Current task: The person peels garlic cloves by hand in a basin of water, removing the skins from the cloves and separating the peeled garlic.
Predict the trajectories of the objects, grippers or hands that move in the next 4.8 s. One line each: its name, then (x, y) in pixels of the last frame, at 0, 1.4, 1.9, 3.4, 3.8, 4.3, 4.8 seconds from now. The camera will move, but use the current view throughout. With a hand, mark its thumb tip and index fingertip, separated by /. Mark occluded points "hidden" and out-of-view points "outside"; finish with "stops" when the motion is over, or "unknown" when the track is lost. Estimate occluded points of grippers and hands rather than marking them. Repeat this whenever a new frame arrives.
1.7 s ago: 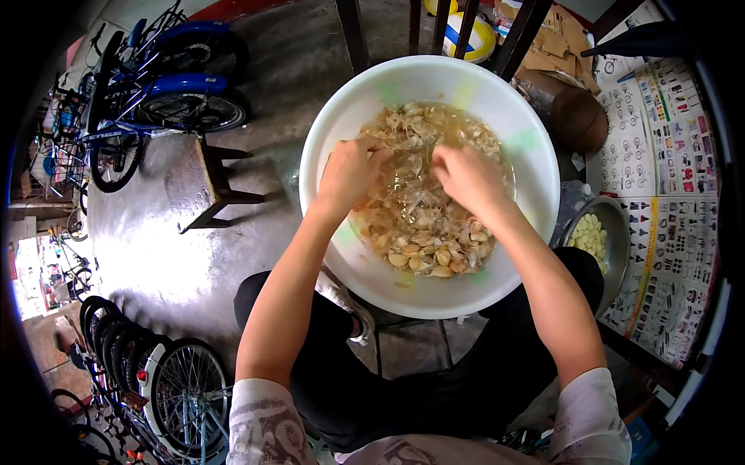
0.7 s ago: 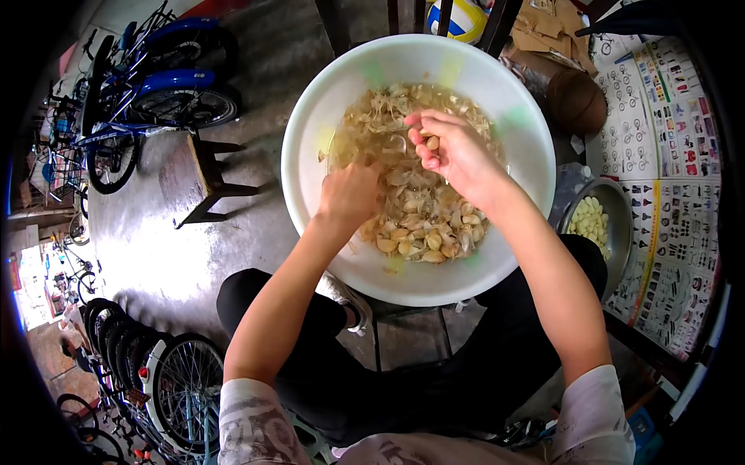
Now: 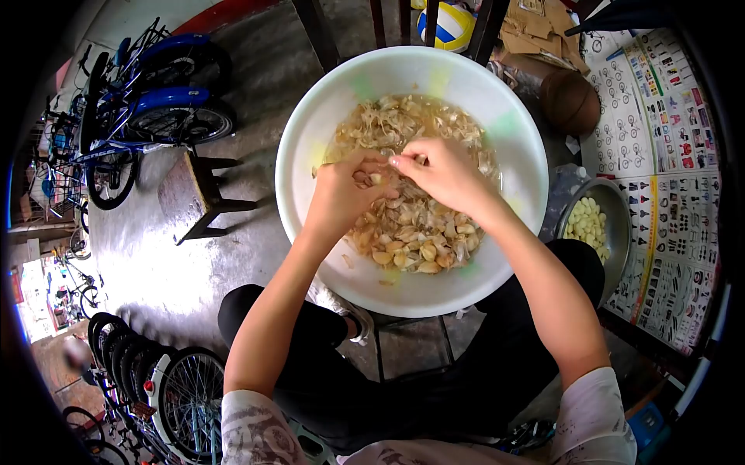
left hand: (388, 190)/(383, 170) (370, 172)/(370, 159) (378, 178)/(374, 168) (391, 179)/(376, 163) (385, 167)/(383, 153) (387, 168)/(388, 153) (379, 164)/(385, 153)
right hand: (395, 156)/(403, 165) (399, 170)/(405, 165) (392, 164)/(396, 158) (380, 160)/(382, 156) (389, 158)/(392, 150) (393, 157)/(398, 154) (391, 153)/(388, 139)

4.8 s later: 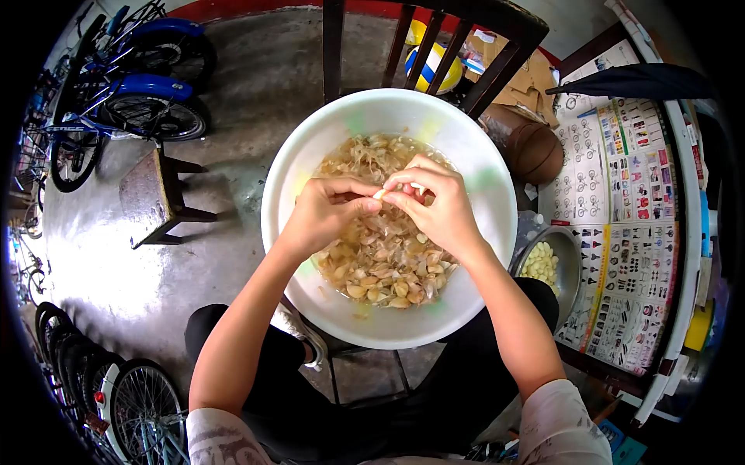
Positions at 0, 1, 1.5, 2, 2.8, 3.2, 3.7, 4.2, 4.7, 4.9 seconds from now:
handful of peeled garlic cloves: (417, 187) (413, 196) (409, 204) (412, 191) (415, 207) (410, 196) (415, 203) (410, 196) stops
small garlic clove: (380, 194) (375, 198) (371, 192) (371, 198) (345, 175) (371, 191) (354, 179) (371, 189) (370, 183) (360, 177)
left hand: (375, 206)/(380, 195) (372, 215)/(372, 197) (369, 199)/(375, 185) (382, 210)/(372, 189) (328, 168)/(339, 165) (357, 184)/(368, 178) (342, 177)/(352, 170) (352, 182)/(360, 184) (352, 180)/(356, 186) (344, 174)/(352, 175)
right hand: (389, 197)/(390, 184) (389, 200)/(394, 197) (389, 212)/(396, 207) (378, 200)/(380, 191) (398, 215)/(402, 210) (382, 199)/(383, 184) (385, 212)/(394, 209) (380, 203)/(385, 194) (389, 199)/(389, 198) (387, 198)/(388, 197)

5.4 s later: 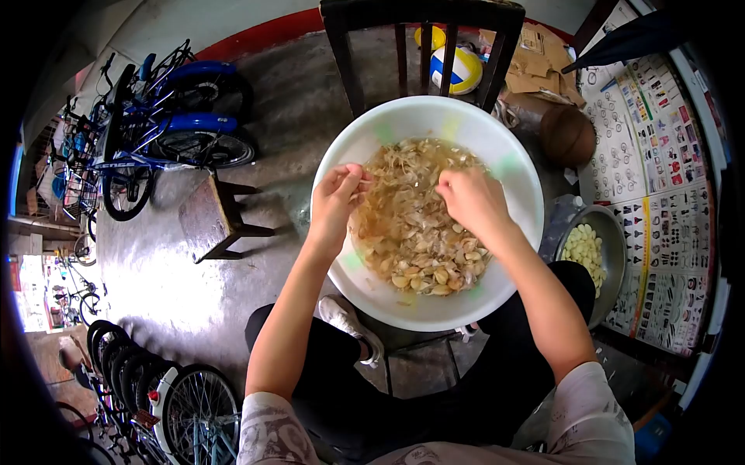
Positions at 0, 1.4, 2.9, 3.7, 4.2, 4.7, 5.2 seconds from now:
handful of peeled garlic cloves: hidden (450, 200) (431, 197) (434, 192) (424, 196) (435, 184) (432, 185)
left hand: (359, 170)/(363, 169) (385, 209)/(381, 197) (383, 188)/(386, 185) (397, 202)/(398, 185) (394, 199)/(391, 188) (391, 193)/(388, 184) (388, 194)/(390, 183)
right hand: (451, 194)/(450, 197) (432, 170)/(440, 199) (400, 197)/(404, 182) (409, 196)/(414, 188) (409, 196)/(413, 193) (405, 190)/(402, 176) (402, 194)/(398, 181)

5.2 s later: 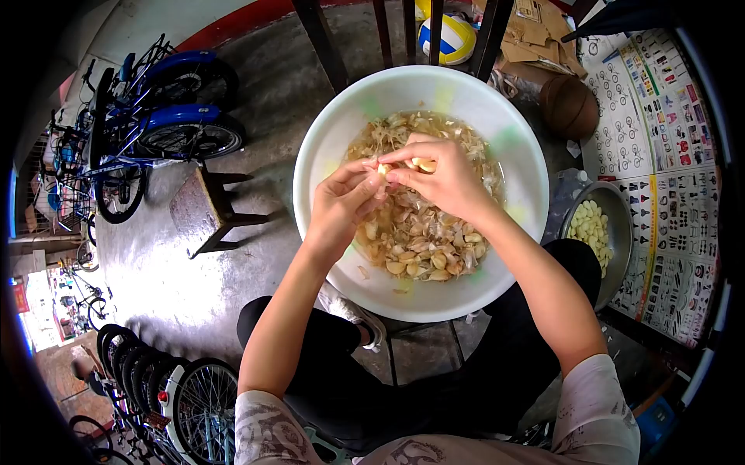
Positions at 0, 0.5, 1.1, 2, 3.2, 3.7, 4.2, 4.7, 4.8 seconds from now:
handful of peeled garlic cloves: (423, 164) (424, 175) (433, 181) (428, 190) (433, 177) (420, 190) (431, 172) (433, 178) (432, 187)
plump garlic clove: (383, 170) (392, 179) (385, 190) (374, 171) (391, 185) (385, 175) (381, 179) (385, 176) (380, 173)
left hand: (374, 177)/(376, 164) (387, 186)/(387, 176) (377, 190)/(383, 185) (371, 178)/(381, 174) (385, 185)/(398, 176) (379, 176)/(387, 166) (384, 185)/(382, 167) (374, 173)/(382, 159) (369, 172)/(378, 157)
right hand: (389, 176)/(384, 162) (403, 173)/(396, 169) (399, 191)/(394, 181) (401, 201)/(402, 190) (405, 186)/(405, 180) (404, 198)/(405, 193) (399, 182)/(382, 168) (404, 186)/(401, 180) (405, 198)/(405, 192)

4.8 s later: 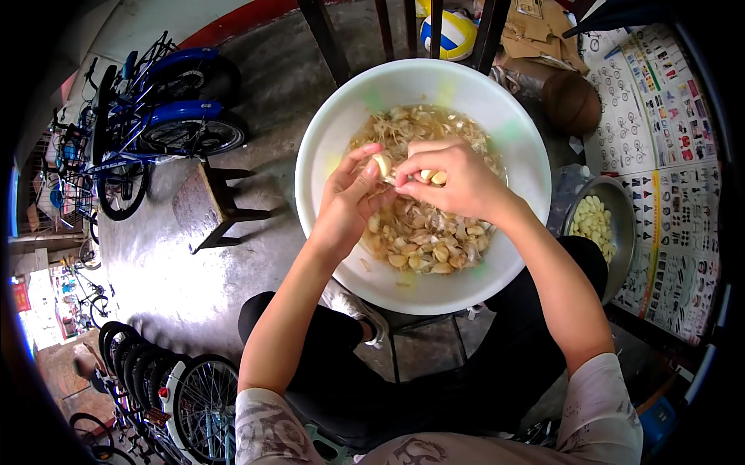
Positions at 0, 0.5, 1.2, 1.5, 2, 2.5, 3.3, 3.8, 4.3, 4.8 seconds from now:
handful of peeled garlic cloves: (434, 177) (429, 164) (432, 170) (428, 171) (423, 172) (418, 173) (423, 187) hidden hidden hidden
plump garlic clove: (382, 164) (388, 164) (371, 161) (373, 165) (383, 158) (395, 151) (404, 162) (387, 156) (390, 170) (404, 178)
left hand: (371, 163)/(380, 148) (377, 163)/(381, 148) (364, 154)/(377, 154) (362, 154)/(381, 160) (383, 164)/(392, 155) (363, 151)/(364, 149) (378, 156)/(379, 144) (379, 162)/(384, 157) (360, 149)/(366, 150) (387, 176)/(387, 172)
right hand: (407, 188)/(407, 181) (397, 185)/(391, 148) (405, 172)/(404, 165) (432, 189)/(436, 187) (387, 168)/(392, 180) (395, 151)/(384, 171) (410, 153)/(393, 184) (385, 158)/(386, 179) (389, 173)/(382, 187) (395, 184)/(400, 201)

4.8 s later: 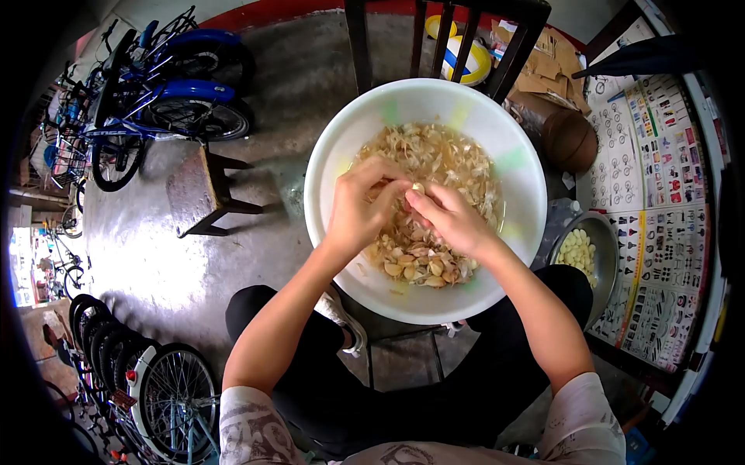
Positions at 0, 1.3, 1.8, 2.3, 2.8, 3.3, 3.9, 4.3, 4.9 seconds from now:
clump of wet garlic skins: hidden hidden hidden hidden (424, 152) (412, 147) (399, 147) stops
left hand: (402, 185)/(403, 181) (388, 206)/(391, 194) (378, 199)/(391, 187) (378, 195)/(386, 178) (394, 190)/(407, 141) (389, 167)/(400, 141) (406, 157)/(402, 136) (394, 154)/(402, 138) (389, 151)/(394, 137)
right hand: (410, 193)/(410, 211) (597, 269)/(592, 285) (571, 271)/(569, 275) (569, 280)/(571, 279) (503, 189)/(500, 171) (432, 150)/(433, 139) (408, 146)/(410, 131) (414, 153)/(408, 140) (427, 148)/(423, 138)

